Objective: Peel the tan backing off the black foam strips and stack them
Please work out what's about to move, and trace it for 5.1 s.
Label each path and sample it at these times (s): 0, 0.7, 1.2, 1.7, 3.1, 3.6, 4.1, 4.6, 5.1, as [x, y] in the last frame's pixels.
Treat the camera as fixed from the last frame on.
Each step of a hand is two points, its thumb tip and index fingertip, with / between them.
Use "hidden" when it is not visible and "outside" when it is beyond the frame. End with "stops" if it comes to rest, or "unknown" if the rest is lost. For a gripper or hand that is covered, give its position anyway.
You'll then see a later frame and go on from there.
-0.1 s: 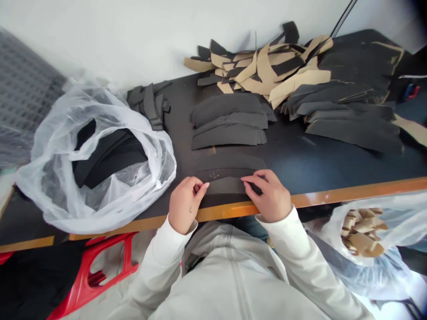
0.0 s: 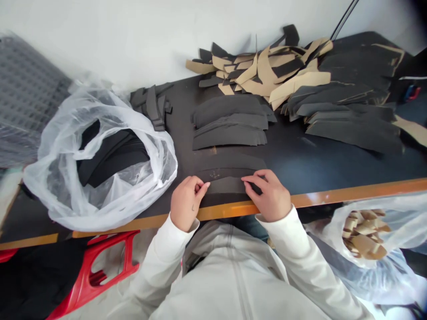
black foam strip: [225, 186] [239, 186] [234, 184] [234, 185] [233, 183] [229, 221] [146, 75] [148, 90] [148, 90]
black foam strip: [354, 135] [354, 135] [354, 135] [354, 135] [354, 135] [354, 135] [354, 135] [346, 133] [311, 201]
left hand: [207, 184]/[203, 192] [244, 217]/[245, 181] [245, 219]/[249, 185] [245, 216]/[248, 185] [240, 221]/[229, 184] [200, 227]/[215, 215] [162, 98]/[151, 81] [226, 200]/[234, 171] [241, 209]/[246, 199]
right hand: [248, 180]/[244, 178] [276, 175]/[283, 166] [269, 183]/[276, 194] [269, 184]/[277, 196] [251, 203]/[250, 183] [298, 188]/[294, 172] [248, 181]/[239, 170] [329, 146]/[338, 132] [313, 208]/[312, 193]

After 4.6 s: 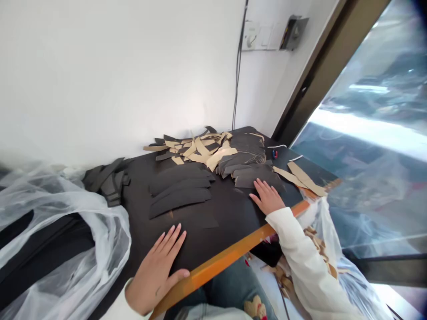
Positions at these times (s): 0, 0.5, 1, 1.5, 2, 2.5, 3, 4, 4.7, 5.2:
black foam strip: [257, 182] [254, 244] [229, 247] [212, 244] [240, 240] [215, 306] outside [196, 274] [181, 236] [184, 228]
tan backing paper: hidden hidden hidden hidden [199, 255] [200, 256] [208, 262] hidden hidden hidden
left hand: [187, 270]/[188, 233] [197, 276]/[201, 262] [209, 276]/[205, 286] [200, 269]/[200, 281] [173, 258]/[171, 274] [207, 287]/[200, 274] [198, 294]/[205, 302] [199, 271]/[200, 274] [165, 241]/[159, 236] [172, 231]/[171, 228]
right hand: [252, 192]/[253, 182] [257, 250]/[252, 235] [235, 261]/[230, 253] [197, 285]/[206, 282] [269, 234]/[261, 248] outside [211, 275]/[220, 273] [273, 251]/[271, 240] [198, 231]/[201, 223] [198, 221]/[197, 221]

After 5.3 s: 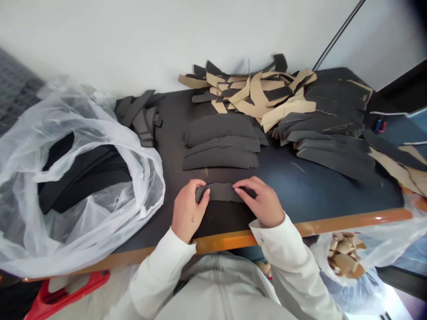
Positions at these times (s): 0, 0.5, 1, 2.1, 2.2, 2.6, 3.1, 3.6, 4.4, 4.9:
left hand: [206, 190]/[205, 187] [207, 189]/[204, 182] [207, 189]/[204, 182] [191, 192]/[188, 187] [192, 193]/[188, 187] [193, 195]/[191, 191] [211, 206]/[219, 191] [221, 228]/[229, 190] [223, 228]/[226, 188] [249, 236]/[251, 192]
right hand: [237, 188]/[234, 187] [238, 187]/[233, 186] [238, 187]/[234, 185] [238, 187]/[234, 185] [238, 187]/[234, 185] [238, 187]/[234, 186] [237, 187]/[233, 186] [263, 187]/[269, 190] [253, 192]/[261, 200] [257, 196]/[268, 208]

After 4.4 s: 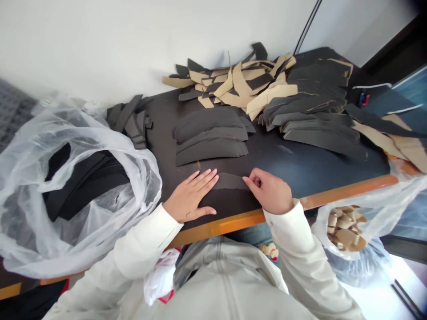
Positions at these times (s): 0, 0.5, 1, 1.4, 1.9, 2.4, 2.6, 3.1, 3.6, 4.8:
black foam strip: [222, 180] [217, 181] [216, 180] [218, 178] [223, 231] [108, 93] [135, 116] stops
curved black base piece: hidden hidden hidden [218, 192] [228, 245] [91, 80] hidden hidden hidden hidden
curved black base piece: hidden [209, 152] [209, 152] [209, 152] [209, 152] [209, 152] [209, 152] [209, 153] [225, 200] hidden
black foam strip: hidden hidden hidden hidden hidden hidden [331, 136] [323, 137] [312, 154] [258, 209]
pair of black foam strips: hidden hidden hidden hidden hidden hidden hidden hidden [297, 148] [252, 198]
left hand: [218, 214]/[218, 178] [243, 219]/[242, 178] [258, 228]/[255, 183] [228, 206]/[224, 177] [211, 264]/[221, 248] [144, 133]/[130, 103] [197, 172]/[204, 152] [191, 167]/[212, 155] [207, 216]/[219, 201] [234, 215]/[233, 201]
right hand: [245, 178]/[253, 185] [249, 182]/[261, 191] [281, 208]/[285, 216] [296, 221]/[292, 220] [281, 197]/[282, 204] [220, 175]/[213, 158] [223, 185]/[216, 167] [314, 148]/[317, 134] [312, 163]/[308, 154] [286, 195]/[279, 189]

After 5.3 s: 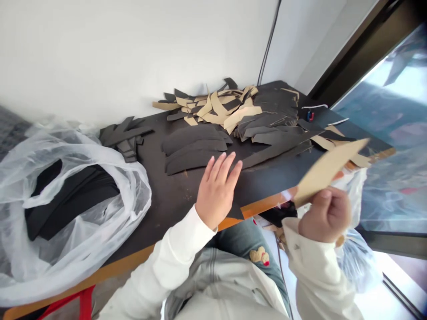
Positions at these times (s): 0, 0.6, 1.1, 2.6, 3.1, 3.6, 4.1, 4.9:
black foam strip: [328, 169] [237, 205] [216, 198] [195, 262] [201, 252] [237, 286] [203, 204] [191, 221]
tan backing paper: [328, 167] [257, 198] [206, 219] [203, 212] [205, 212] [253, 188] hidden hidden
pair of black foam strips: [275, 151] [265, 156] stops
left hand: [231, 183]/[243, 171] [215, 214]/[213, 221] [207, 218]/[208, 221] [193, 230]/[194, 235] [197, 236]/[203, 242] [214, 271]/[208, 271] [198, 218]/[203, 216] [177, 220]/[172, 215]
right hand: [320, 195]/[311, 187] [260, 208]/[250, 206] [203, 228]/[209, 219] unknown

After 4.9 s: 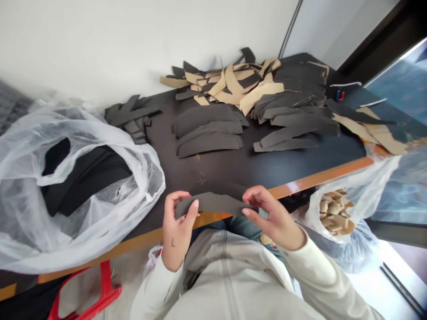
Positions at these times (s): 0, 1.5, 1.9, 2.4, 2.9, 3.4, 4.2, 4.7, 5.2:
black foam strip: [213, 203] [219, 190] [219, 190] [211, 192] [208, 193] [208, 194] [224, 194] stops
left hand: [195, 201]/[188, 196] [203, 187]/[203, 187] [203, 187]/[203, 188] [194, 188]/[188, 187] [189, 193]/[186, 204] [181, 192]/[178, 197] [238, 230]/[232, 187] unknown
right hand: [244, 207]/[245, 200] [235, 187]/[231, 186] [236, 187]/[230, 186] [238, 189]/[226, 184] [238, 189]/[226, 184] [238, 189]/[226, 184] [257, 190]/[263, 199] [252, 194]/[259, 201] [266, 191]/[279, 205]

